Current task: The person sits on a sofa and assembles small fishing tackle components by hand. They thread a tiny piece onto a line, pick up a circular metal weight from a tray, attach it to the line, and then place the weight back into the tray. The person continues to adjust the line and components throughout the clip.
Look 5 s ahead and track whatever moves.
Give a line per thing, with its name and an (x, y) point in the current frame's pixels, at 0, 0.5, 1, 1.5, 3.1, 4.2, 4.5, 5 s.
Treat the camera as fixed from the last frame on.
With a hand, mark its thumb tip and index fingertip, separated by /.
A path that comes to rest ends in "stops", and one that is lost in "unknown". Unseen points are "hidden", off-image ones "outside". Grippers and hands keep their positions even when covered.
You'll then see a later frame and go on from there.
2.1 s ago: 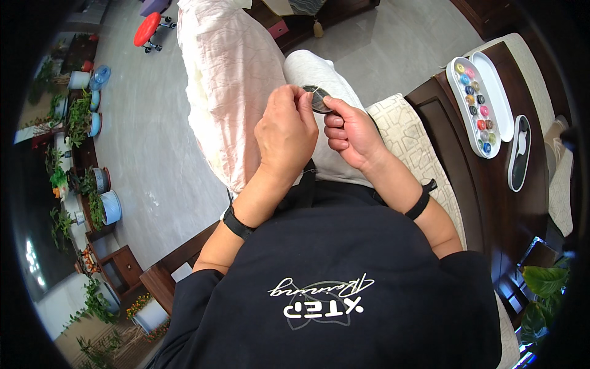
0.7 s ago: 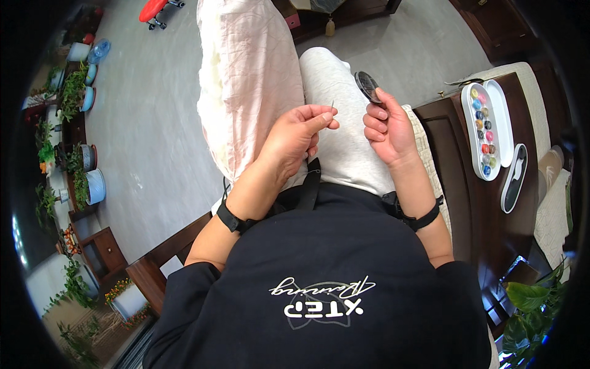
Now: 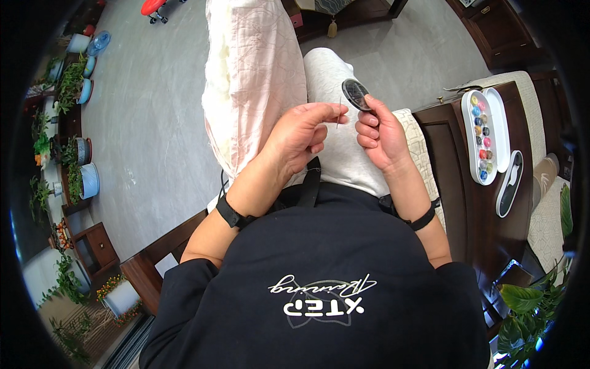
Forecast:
sewing needle: (338, 120) (341, 117) (339, 99) (339, 101) (498, 125) (494, 149) stops
left hand: (337, 108)/(343, 113) (338, 105)/(346, 110) (341, 106)/(349, 111) (342, 107)/(346, 111) (503, 130)/(499, 134) (497, 112)/(493, 102) (497, 138)/(495, 132) (490, 137)/(488, 135)

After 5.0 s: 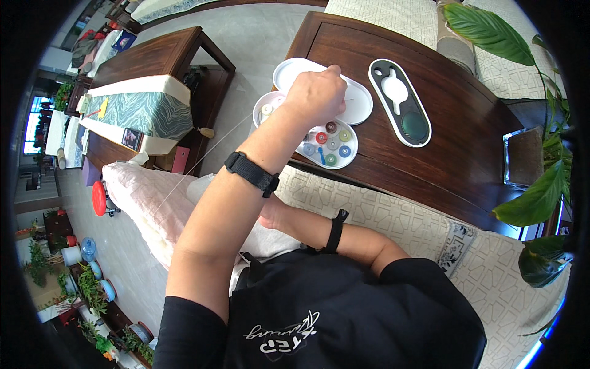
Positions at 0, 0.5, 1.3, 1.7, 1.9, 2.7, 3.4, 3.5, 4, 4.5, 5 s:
round black needle case: hidden hidden hidden (223, 187) (209, 179) (197, 186) (195, 195) (195, 195) (192, 202) (189, 217) (191, 227)
sewing needle: (348, 100) (301, 56) hidden hidden hidden hidden hidden hidden hidden hidden hidden
left hand: (334, 97)/(331, 97) (303, 65)/(305, 71) (188, 163)/(189, 153) (172, 187)/(172, 169) (165, 196)/(167, 188) (178, 217)/(177, 215) (188, 216)/(178, 209) (190, 216)/(176, 207) (197, 217)/(190, 196) (184, 233)/(185, 199) (180, 240)/(196, 213)
right hand: (236, 185)/(233, 189) (238, 182)/(230, 187) (232, 183)/(238, 189) (222, 180)/(230, 187) (216, 174)/(222, 183) (204, 181)/(210, 189) (203, 189)/(208, 199) (203, 190)/(207, 199) (199, 197)/(203, 207) (194, 227)/(196, 199) (204, 238)/(185, 211)

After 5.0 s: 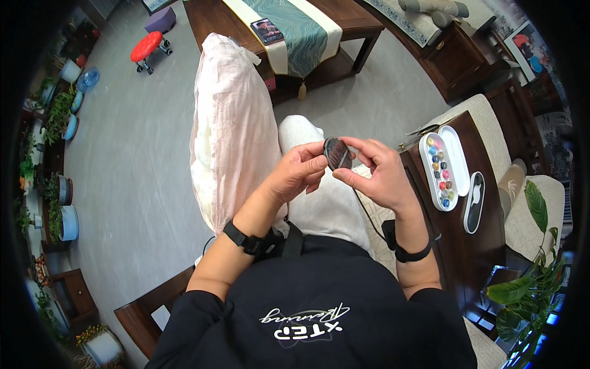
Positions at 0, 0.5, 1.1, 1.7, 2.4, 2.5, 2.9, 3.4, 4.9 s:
round black needle case: (337, 155) (338, 164) (334, 156) (435, 148) (487, 194) (483, 193) (481, 193) (480, 194) (474, 190)
left hand: (329, 156)/(346, 149) (322, 154)/(343, 161) (315, 147)/(343, 148) (318, 145)/(340, 144) (320, 145)/(330, 144) (321, 144)/(332, 143) (324, 141)/(337, 140) (316, 134)/(334, 133) (321, 138)/(336, 137)
right hand: (340, 175)/(344, 139) (351, 184)/(338, 140) (346, 188)/(346, 131) (407, 162)/(426, 141) (473, 192)/(483, 200) (474, 191)/(484, 198) (473, 194)/(479, 196) (476, 194)/(480, 195) (473, 193)/(471, 197)

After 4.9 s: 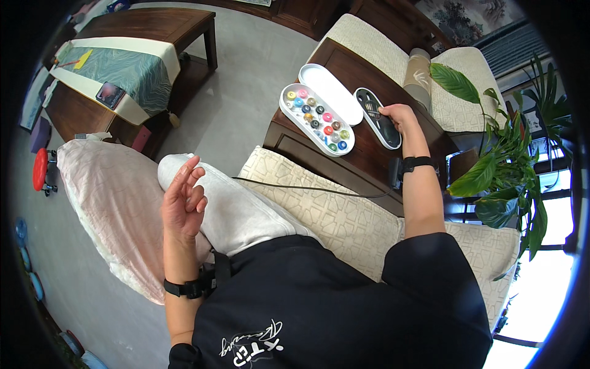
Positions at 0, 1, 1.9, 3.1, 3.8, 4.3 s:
left hand: (182, 170)/(195, 158) (183, 178)/(192, 171) (216, 179)/(225, 173) (204, 187)/(203, 186) (187, 180)/(194, 183) (181, 182)/(188, 183)
right hand: (378, 108)/(379, 112) (333, 86)/(337, 79) (253, 158)/(255, 156) (211, 193)/(218, 190) (212, 177)/(210, 176) (192, 176)/(195, 179)

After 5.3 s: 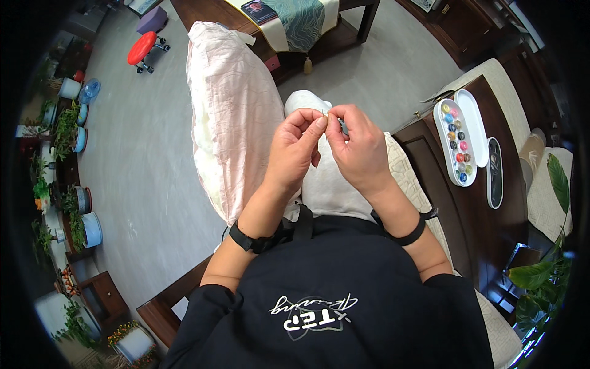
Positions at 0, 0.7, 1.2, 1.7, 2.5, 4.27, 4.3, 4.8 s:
sewing needle: (325, 118) (326, 117) (329, 119) (327, 117) (326, 118) hidden hidden (330, 131)
left hand: (322, 117)/(325, 121) (323, 118)/(325, 122) (324, 116)/(328, 122) (323, 115)/(328, 121) (323, 117)/(328, 122) (325, 123)/(328, 125) (325, 123)/(328, 124) (310, 111)/(320, 113)

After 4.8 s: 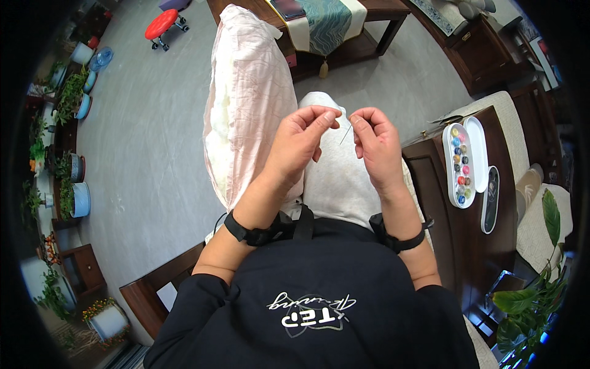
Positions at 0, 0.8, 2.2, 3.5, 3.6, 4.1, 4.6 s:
thin white thread: hidden hidden hidden (287, 127) (285, 123) (245, 120) (295, 117)
left hand: (331, 112)/(339, 116) (302, 50)/(319, 51) (66, 148)/(67, 138) (176, 144)/(179, 148) (172, 144)/(175, 147) (110, 163)/(114, 161) (78, 164)/(76, 159)
right hand: (353, 117)/(350, 119) (336, 137)/(329, 144) (470, 115)/(464, 117) (395, 108)/(390, 113) (396, 107)/(391, 112) (420, 93)/(411, 91) (413, 95)/(404, 93)

